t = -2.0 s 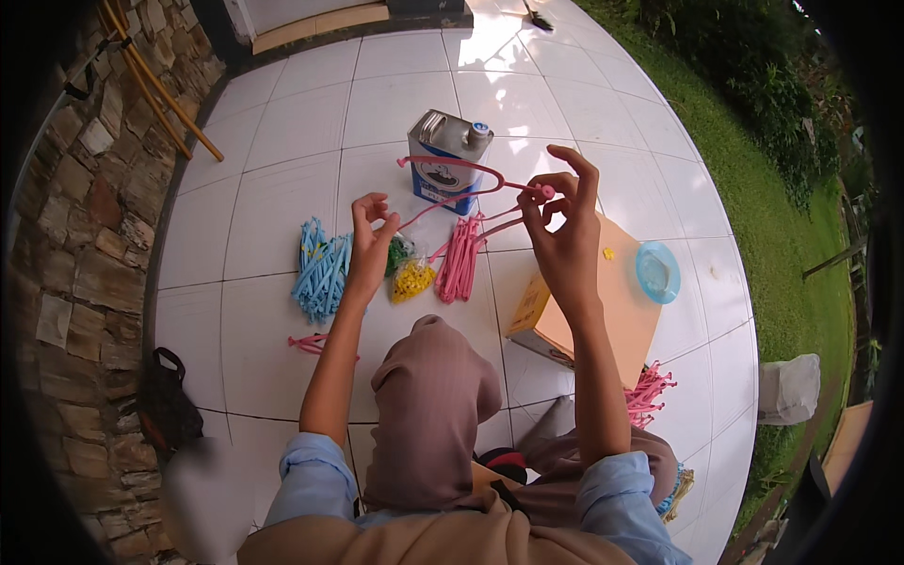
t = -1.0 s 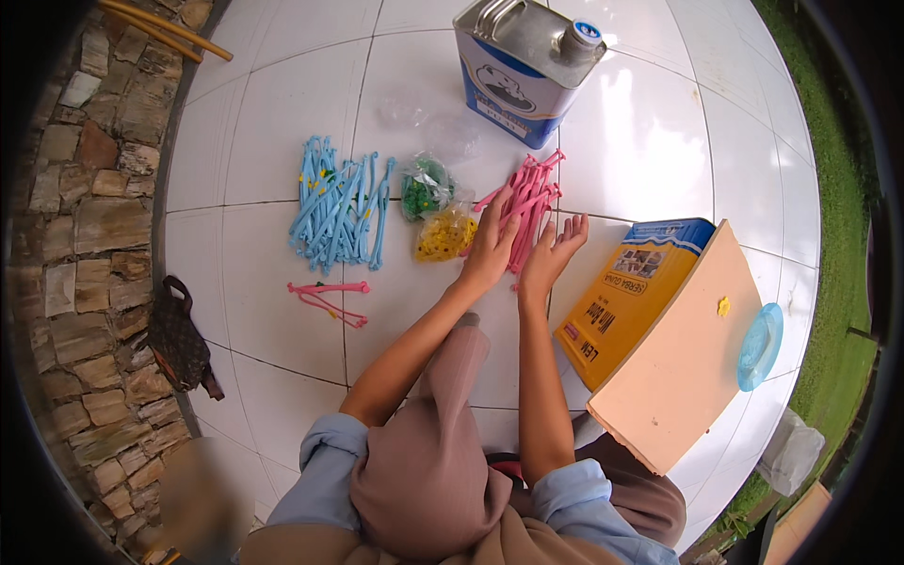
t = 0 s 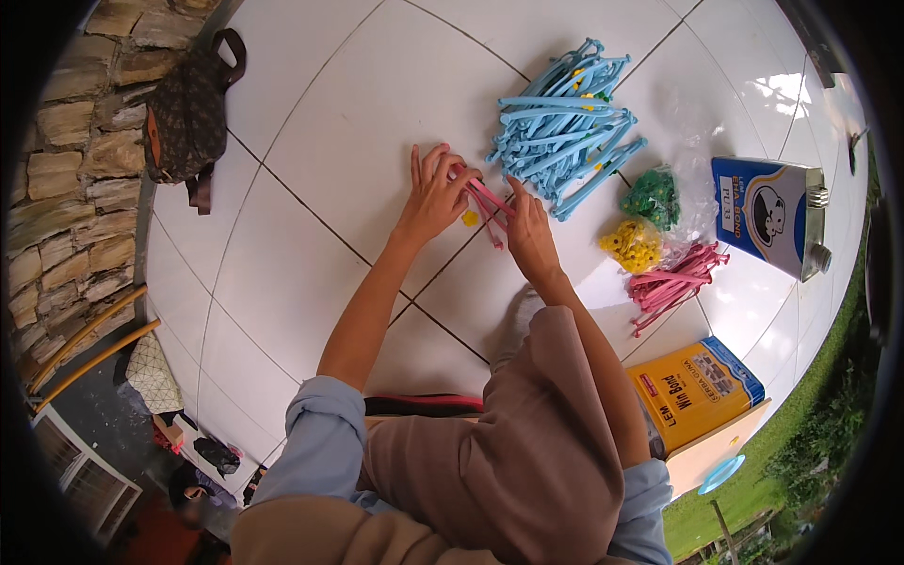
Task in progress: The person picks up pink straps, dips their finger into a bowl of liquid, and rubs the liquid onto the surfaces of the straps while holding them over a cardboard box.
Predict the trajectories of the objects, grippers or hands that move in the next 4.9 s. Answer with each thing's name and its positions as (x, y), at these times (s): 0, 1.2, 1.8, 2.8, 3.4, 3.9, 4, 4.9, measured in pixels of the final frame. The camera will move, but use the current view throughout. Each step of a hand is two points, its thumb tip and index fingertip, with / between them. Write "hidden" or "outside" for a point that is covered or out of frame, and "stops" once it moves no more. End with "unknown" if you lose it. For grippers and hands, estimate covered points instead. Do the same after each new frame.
pair of pink sandal straps: (480, 195) (814, 443) (722, 519) (704, 559) outside (739, 474) (737, 462) (717, 454)
small yellow flower ornament: (469, 218) (756, 492) (679, 475) stops
left hand: (460, 191)/(475, 172) (794, 438)/(804, 419) (740, 518)/(737, 509) (699, 552)/(711, 552) outside (745, 470)/(748, 461) (741, 457)/(741, 452) (718, 457)/(717, 455)
right hand: (516, 219)/(507, 180) (754, 465)/(786, 471) (707, 511)/(730, 489) outside outside (694, 484)/(708, 484) (691, 473)/(705, 473) (697, 481)/(716, 483)

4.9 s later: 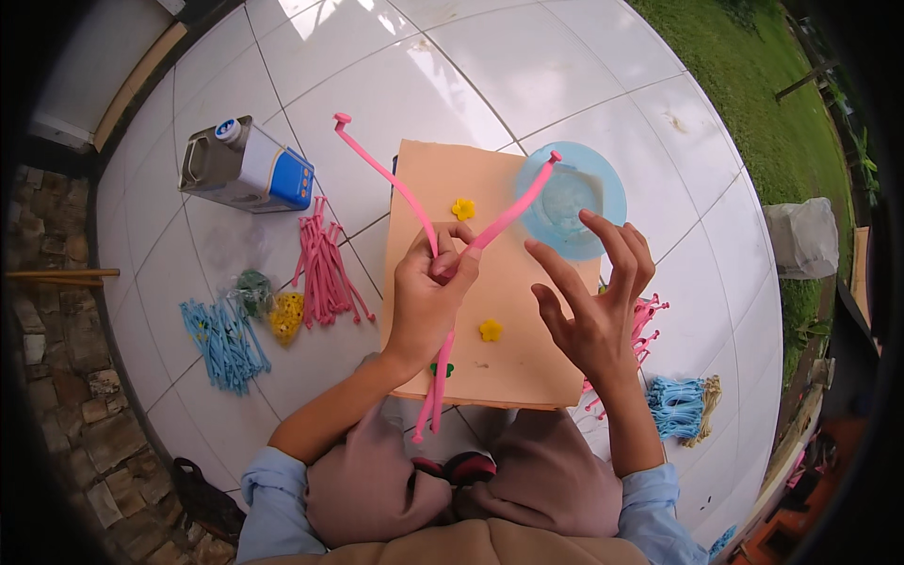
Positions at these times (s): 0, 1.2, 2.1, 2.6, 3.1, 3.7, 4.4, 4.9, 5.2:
pair of pink sandal straps: (446, 268) (440, 271) (469, 262) (475, 256) (480, 257) (472, 264) (412, 300) (250, 351) (294, 332)
small yellow flower ornament: (489, 331) (492, 327) (518, 263) (535, 252) (545, 259) (526, 263) (490, 262) stops
left hand: (476, 252)/(446, 268) (457, 268)/(443, 226) (507, 257)/(510, 246) (522, 244)/(519, 239) (532, 249)/(531, 246) (513, 259)/(506, 247) (434, 305)/(403, 284) (257, 341)/(235, 300) (282, 308)/(279, 293)
right hand: (540, 280)/(539, 246) (500, 335)/(507, 297) (590, 246)/(586, 225) (610, 254)/(607, 228) (579, 295)/(561, 267) (541, 268)/(564, 242) (526, 288)/(549, 262) (271, 350)/(243, 302) (384, 351)/(355, 314)

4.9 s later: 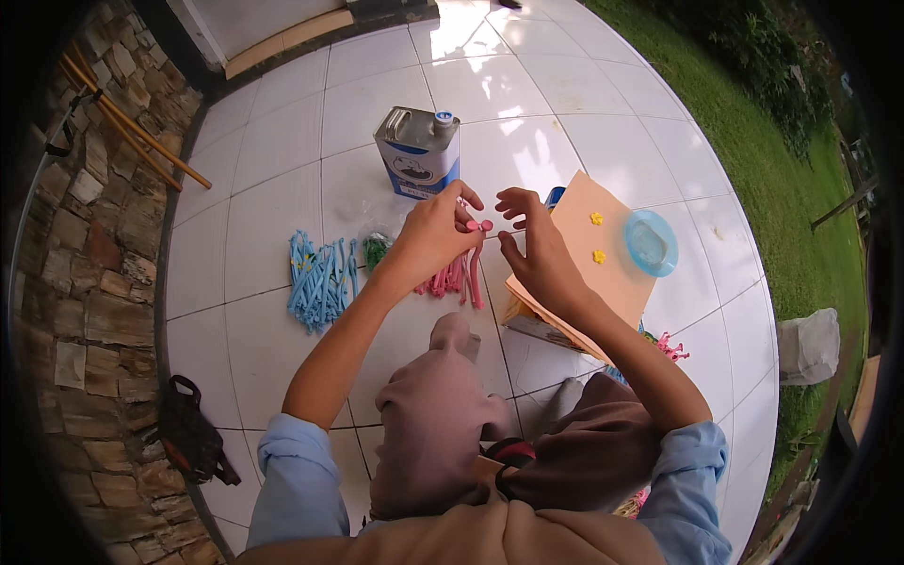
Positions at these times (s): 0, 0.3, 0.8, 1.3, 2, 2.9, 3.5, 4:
pair of pink sandal straps: (475, 240) (467, 261) (487, 253) (483, 245) (494, 254) stops
pair of pink sandal straps: hidden hidden hidden hidden hidden (657, 372) (729, 361) (739, 330)
left hand: (484, 235)/(475, 208) (469, 241)/(467, 232) (495, 225)/(491, 222) (473, 233)/(468, 218) (712, 343)/(722, 321) (658, 365)/(654, 359) (733, 342)/(742, 327) (742, 331)/(732, 317)
right hand: (495, 243)/(499, 205) (512, 305)/(506, 270) (474, 272)/(499, 250) (475, 273)/(490, 256) (713, 344)/(726, 332) (651, 386)/(667, 381) (733, 361)/(754, 345) (717, 373)/(728, 350)

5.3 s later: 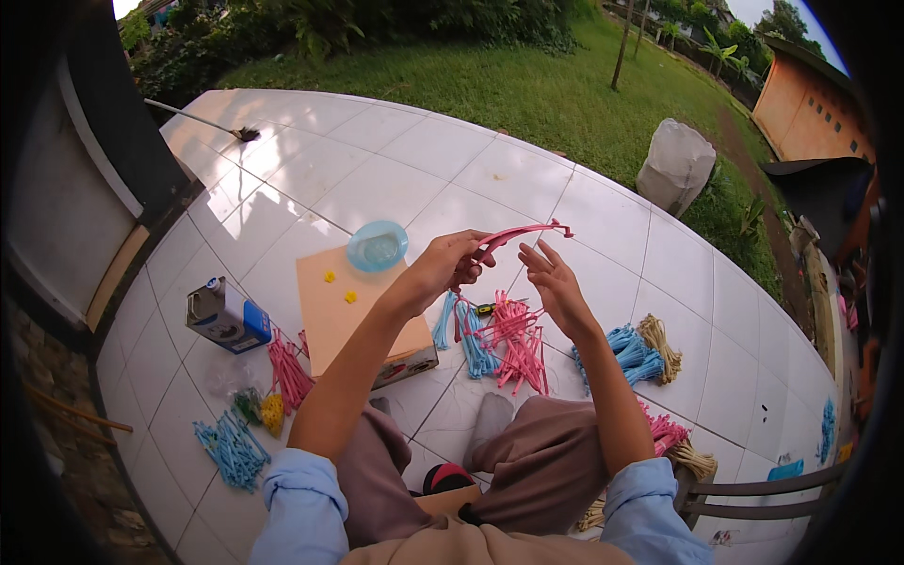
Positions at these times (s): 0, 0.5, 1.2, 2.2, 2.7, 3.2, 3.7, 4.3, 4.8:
small yellow flower ornament: (349, 297) (349, 297) (349, 297) (349, 297) (352, 295) (324, 294) stops
pair of pink sandal straps: (480, 249) (477, 291) (453, 303) (431, 293) (443, 300) (438, 294) (436, 296) (426, 287) (426, 283)
left hand: (485, 242)/(498, 242) (500, 294)/(478, 294) (453, 296)/(456, 298) (379, 317)/(384, 307) (361, 309)/(354, 294) (332, 303)/(320, 286) (319, 303)/(292, 286) (394, 311)/(388, 299) (387, 310)/(385, 302)
right hand: (532, 270)/(546, 240) (537, 224)/(529, 196) (471, 278)/(454, 256) (441, 284)/(453, 240) (441, 297)/(452, 250) (433, 288)/(448, 246) (433, 285)/(450, 252) (435, 268)/(449, 245) (435, 268)/(455, 229)

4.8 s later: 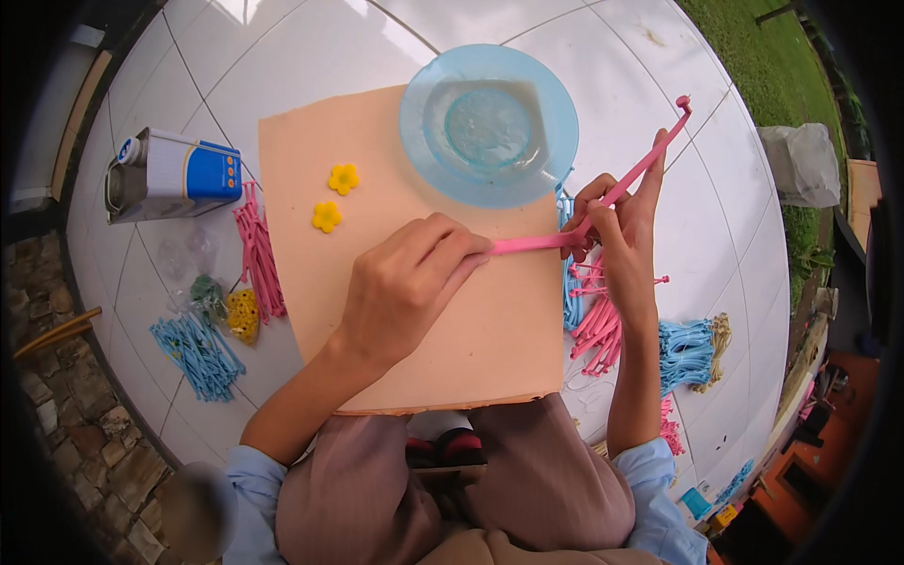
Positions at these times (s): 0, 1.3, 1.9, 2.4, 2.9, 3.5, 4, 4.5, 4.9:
pair of pink sandal straps: (576, 237) (552, 232) (553, 231) (560, 224) (563, 239) (737, 545) outside (638, 552) (680, 509)
left hand: (471, 259)/(473, 249) (467, 249)/(472, 238) (464, 250)/(481, 232) (470, 250)/(473, 239) (468, 264)/(442, 221) unknown
right hand: (599, 203)/(658, 137) (567, 206)/(527, 150) (568, 204)/(540, 181) (566, 204)/(526, 227) (579, 215)/(628, 183) unknown

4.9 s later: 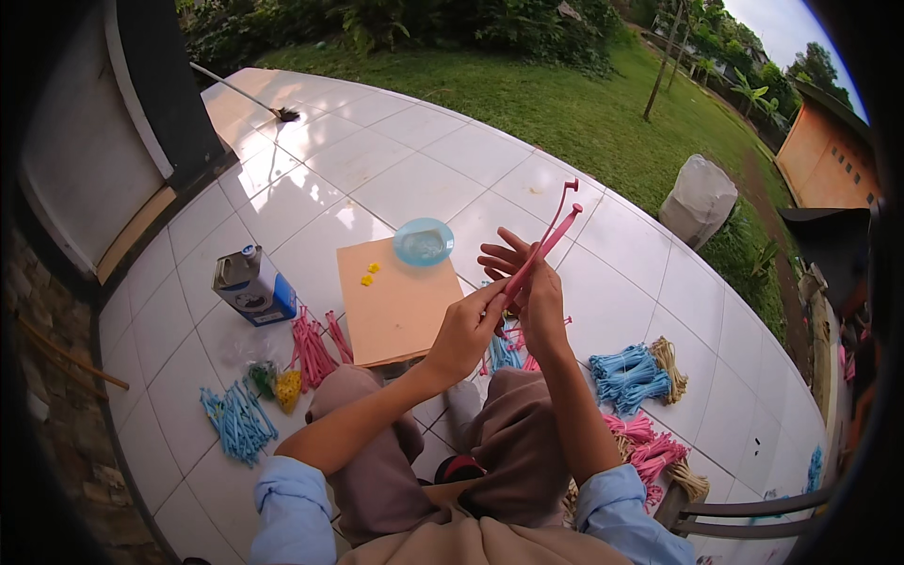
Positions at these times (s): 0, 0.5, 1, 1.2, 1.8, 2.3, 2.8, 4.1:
pair of pink sandal straps: (508, 294) (508, 301) (498, 276) (470, 266) (519, 262) (486, 270) (473, 263) (455, 272)
left hand: (502, 298)/(509, 284) (508, 301)/(509, 303) (502, 282)/(493, 286) (489, 267)/(479, 273) (428, 245)/(422, 220) (430, 275)/(434, 274) (422, 291)/(430, 279) (410, 295)/(420, 282)
right hand: (537, 241)/(498, 232) (553, 237)/(519, 223) (529, 262)/(511, 245) (497, 277)/(502, 242) (513, 245)/(530, 208) (493, 283)/(462, 241) (483, 273)/(468, 240) (463, 278)/(460, 252)

